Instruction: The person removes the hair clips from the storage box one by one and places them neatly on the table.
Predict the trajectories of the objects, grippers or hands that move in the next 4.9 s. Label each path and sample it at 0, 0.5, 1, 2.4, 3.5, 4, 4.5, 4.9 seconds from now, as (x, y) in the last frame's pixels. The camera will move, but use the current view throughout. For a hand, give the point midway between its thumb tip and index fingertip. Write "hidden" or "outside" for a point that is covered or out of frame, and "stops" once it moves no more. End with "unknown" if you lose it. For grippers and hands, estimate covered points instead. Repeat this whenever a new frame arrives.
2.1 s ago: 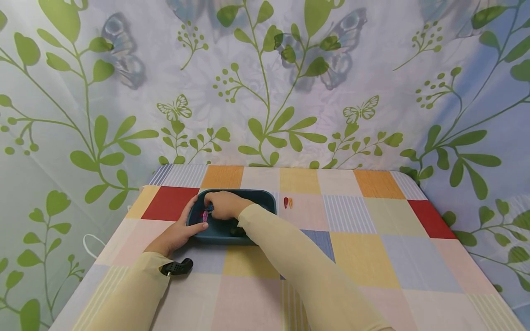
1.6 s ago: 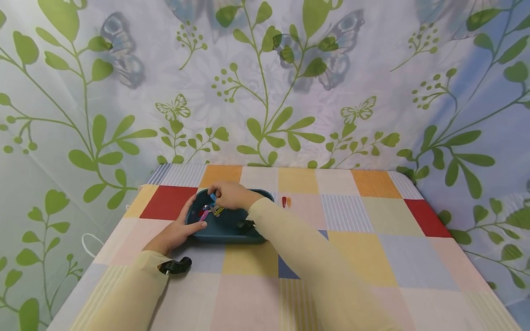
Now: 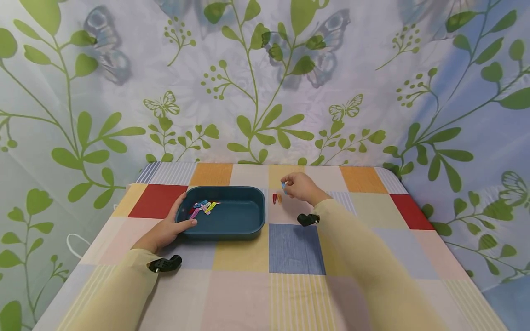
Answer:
blue hair clip: (283, 186) (284, 195) stops
right hand: (288, 186) (288, 195) (287, 197) stops

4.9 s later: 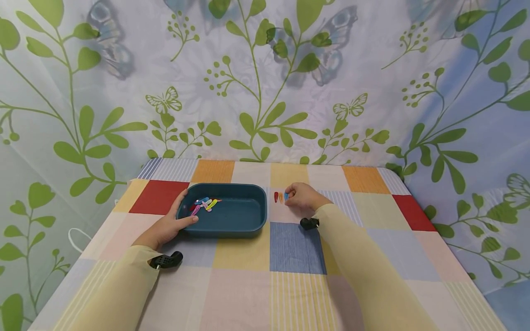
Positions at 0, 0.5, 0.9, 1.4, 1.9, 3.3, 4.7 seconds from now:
right hand: (290, 200) (290, 198) (290, 198) (289, 183) (243, 179) (211, 209) (212, 210)

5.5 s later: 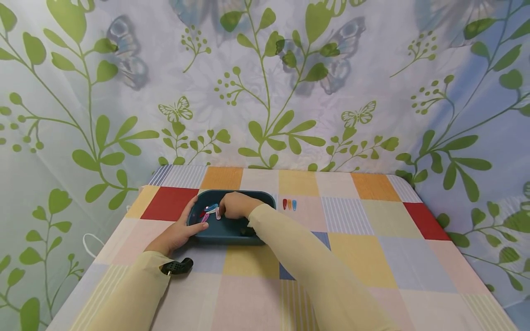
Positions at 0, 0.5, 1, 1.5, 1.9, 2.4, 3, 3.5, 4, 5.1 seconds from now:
yellow hair clip: hidden (230, 204) (264, 185) (296, 188) (301, 197) (301, 202) stops
right hand: (226, 215) (230, 204) (265, 183) (298, 188) (305, 198) (303, 202) stops

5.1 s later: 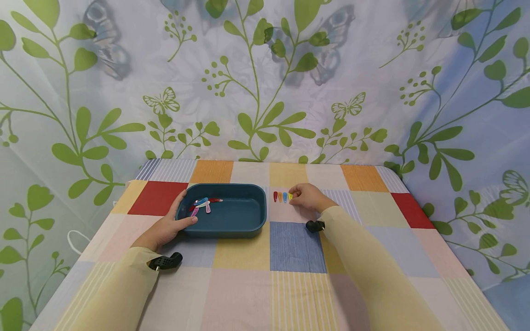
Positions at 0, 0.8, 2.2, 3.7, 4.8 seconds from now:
right hand: (294, 198) (275, 179) (207, 209) stops

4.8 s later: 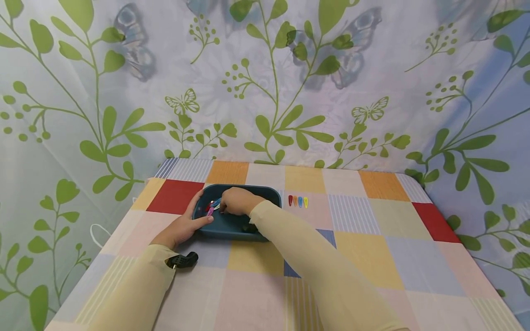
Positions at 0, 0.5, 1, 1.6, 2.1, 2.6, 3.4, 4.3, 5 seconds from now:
light pink hair clip: (221, 211) (221, 209) (218, 203) (230, 191) (273, 176) (305, 182) (311, 199) stops
right hand: (225, 212) (224, 212) (221, 204) (233, 193) (272, 180) (306, 184) (315, 200) stops

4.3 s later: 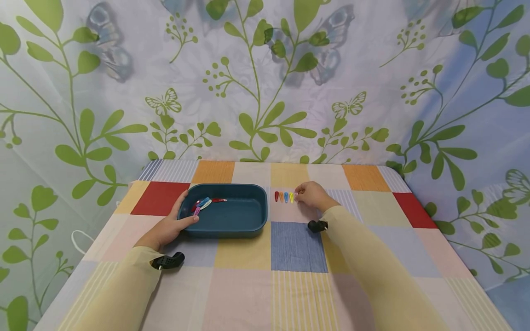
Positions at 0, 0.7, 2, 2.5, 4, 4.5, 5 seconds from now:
right hand: (299, 196) (299, 197) (299, 199) (301, 195) (205, 202) (204, 210) (205, 211)

